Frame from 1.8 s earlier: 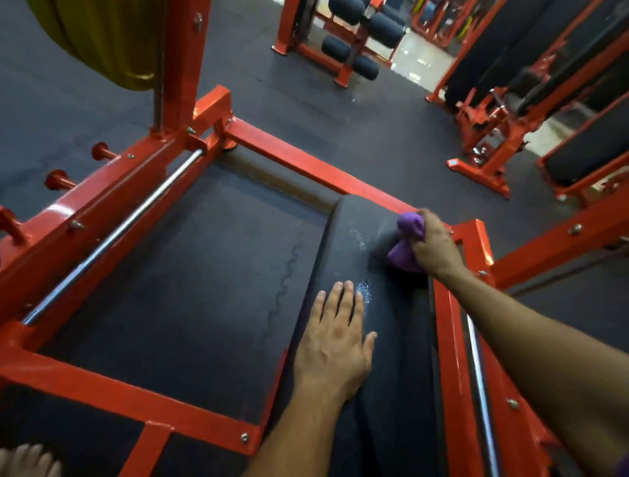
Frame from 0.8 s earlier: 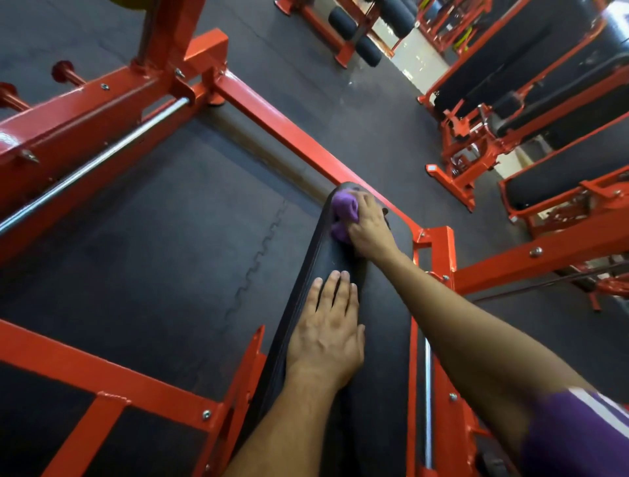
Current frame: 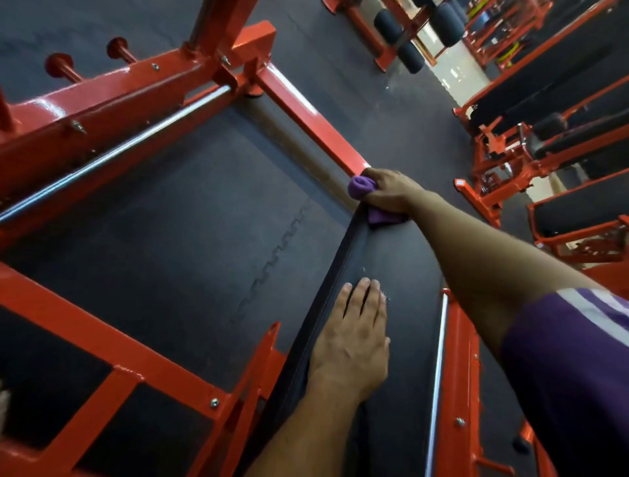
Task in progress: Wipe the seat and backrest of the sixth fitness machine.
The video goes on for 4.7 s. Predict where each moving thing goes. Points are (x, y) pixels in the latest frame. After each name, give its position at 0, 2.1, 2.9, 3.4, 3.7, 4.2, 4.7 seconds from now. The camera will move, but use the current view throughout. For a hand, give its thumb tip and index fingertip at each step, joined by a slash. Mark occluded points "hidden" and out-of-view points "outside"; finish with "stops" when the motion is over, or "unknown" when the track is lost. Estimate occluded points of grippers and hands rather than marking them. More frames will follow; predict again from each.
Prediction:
purple cloth with black trim: (371, 199) (397, 274) (418, 321) (402, 401) (406, 324) (419, 365) (424, 342)
left hand: (387, 328)/(379, 279) (387, 339)/(382, 295) (366, 363)/(360, 315) (363, 375)/(362, 323) (362, 373)/(362, 324) (357, 366)/(359, 323) (350, 365)/(357, 325)
right hand: (364, 195)/(365, 186) (393, 266)/(376, 253) (386, 323)/(400, 298) (373, 409)/(382, 368) (391, 306)/(405, 298) (408, 367)/(397, 325) (413, 352)/(393, 313)

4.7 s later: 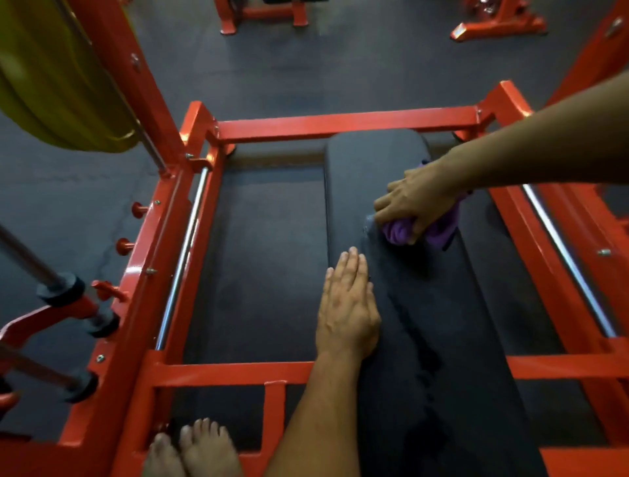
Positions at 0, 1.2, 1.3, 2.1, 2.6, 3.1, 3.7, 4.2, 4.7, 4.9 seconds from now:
purple cloth with black trim: (423, 227) (344, 254) (336, 225) (407, 242) (468, 372) (445, 307) (474, 242) (460, 222) (480, 292) (462, 245)
left hand: (366, 285)/(357, 255) (391, 362)/(394, 334) (388, 356)/(391, 328) (390, 363)/(389, 324) (406, 360)/(387, 312) (413, 366)/(387, 312) (416, 332)/(388, 288) (414, 330)/(387, 287) (414, 332)/(387, 288) (427, 337)/(393, 289)
right hand: (416, 241)/(387, 225) (342, 263)/(325, 237) (336, 240)/(323, 214) (406, 243)/(389, 213) (468, 421)/(441, 359) (438, 327)/(429, 287) (452, 229)/(456, 223) (448, 206)/(454, 206) (462, 275)/(466, 270) (451, 234)/(460, 228)

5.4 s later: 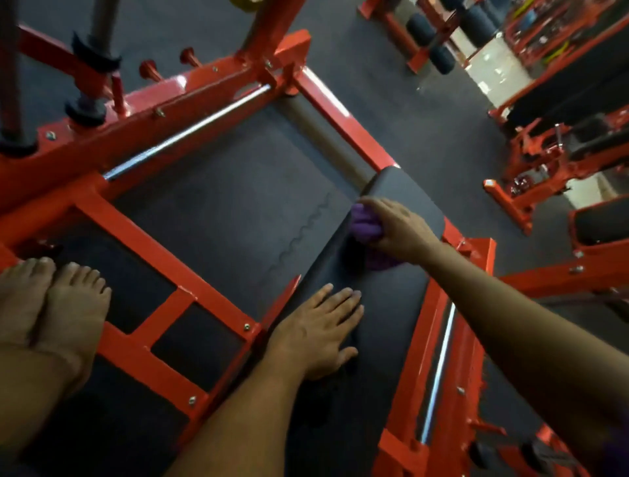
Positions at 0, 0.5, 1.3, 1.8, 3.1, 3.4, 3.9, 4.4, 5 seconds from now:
purple cloth with black trim: (372, 234) (324, 253) (340, 226) (415, 357) (368, 471) (371, 444) (372, 463) outside outside
left hand: (358, 344)/(364, 298) (356, 347)/(363, 303) (355, 349)/(364, 306) (355, 349)/(365, 307) (331, 443)/(344, 370) (335, 469)/(347, 382) (326, 452)/(343, 378) outside/(343, 380) outside/(342, 383)
right hand: (363, 240)/(357, 204) (293, 261)/(314, 252) (314, 228)/(326, 218) (415, 334)/(420, 333) (363, 453)/(384, 428) (375, 416)/(391, 410) (370, 441)/(390, 419) (377, 468)/(380, 451) (370, 459)/(372, 449)

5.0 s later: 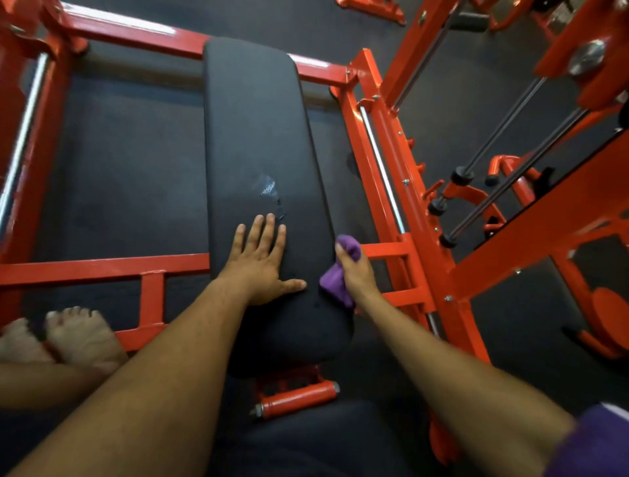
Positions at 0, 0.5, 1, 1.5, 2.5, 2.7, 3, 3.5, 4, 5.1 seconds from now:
purple cloth with black trim: (340, 272) (347, 287) (276, 166) (299, 259) (330, 304) (305, 274) (327, 343) (317, 286) (281, 219) (295, 276)
left hand: (305, 281)/(281, 224) (292, 276)/(283, 224) (262, 255)/(246, 210) (249, 243)/(239, 208) (267, 258)/(262, 220) (262, 267)/(257, 229) (260, 269)/(258, 232) (232, 244)/(234, 204) (240, 159)/(248, 135) (242, 182)/(250, 157)
right hand: (335, 251)/(335, 247) (344, 264)/(344, 268) (261, 173)/(276, 152) (292, 293)/(280, 250) (341, 319)/(324, 275) (306, 289)/(302, 251) (330, 354)/(308, 330) (327, 299)/(308, 252) (267, 199)/(284, 187) (290, 287)/(291, 246)

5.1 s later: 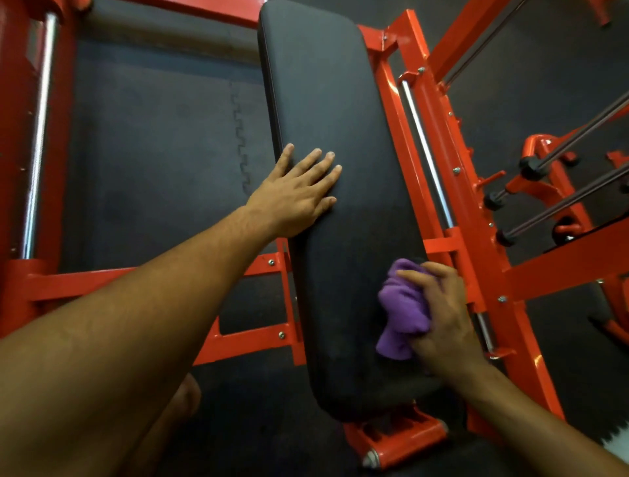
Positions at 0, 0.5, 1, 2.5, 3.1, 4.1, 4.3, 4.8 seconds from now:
purple cloth with black trim: (404, 309) (343, 360) (356, 373) (474, 368) (375, 200) (271, 163) (280, 219) (394, 226)
left hand: (332, 194)/(335, 160) (340, 222)/(346, 188) (353, 236)/(365, 198) (363, 272)/(367, 231) (372, 384)/(382, 322) (365, 371)/(371, 299) (364, 372)/(371, 300) (253, 259)/(259, 207)
right hand: (396, 322)/(396, 273) (344, 382)/(329, 336) (353, 392)/(336, 345) (477, 378)/(451, 372) (377, 212)/(345, 171) (255, 196)/(265, 174) (265, 250)/(273, 226) (386, 242)/(373, 203)

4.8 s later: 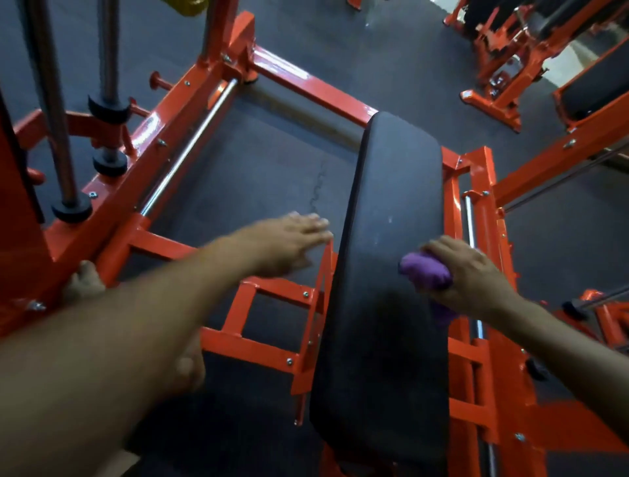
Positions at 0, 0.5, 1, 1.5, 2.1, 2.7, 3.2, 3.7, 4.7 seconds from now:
purple cloth with black trim: (429, 278) (350, 298) (333, 311) (330, 321) (329, 362) (347, 461) outside outside (459, 360)
left hand: (314, 262)/(332, 230) (369, 226)/(388, 209) (377, 236)/(387, 216) (373, 262)/(387, 239) (372, 293)/(385, 267) (369, 336)/(378, 294) (377, 346)/(381, 302) (386, 348)/(393, 305) (354, 237)/(356, 181)
right hand: (418, 287)/(417, 257) (354, 335)/(326, 288) (312, 344)/(305, 321) (314, 353)/(299, 337) (300, 393)/(298, 379) outside/(321, 457) outside/(456, 469) outside/(466, 461) (465, 311)/(466, 301)

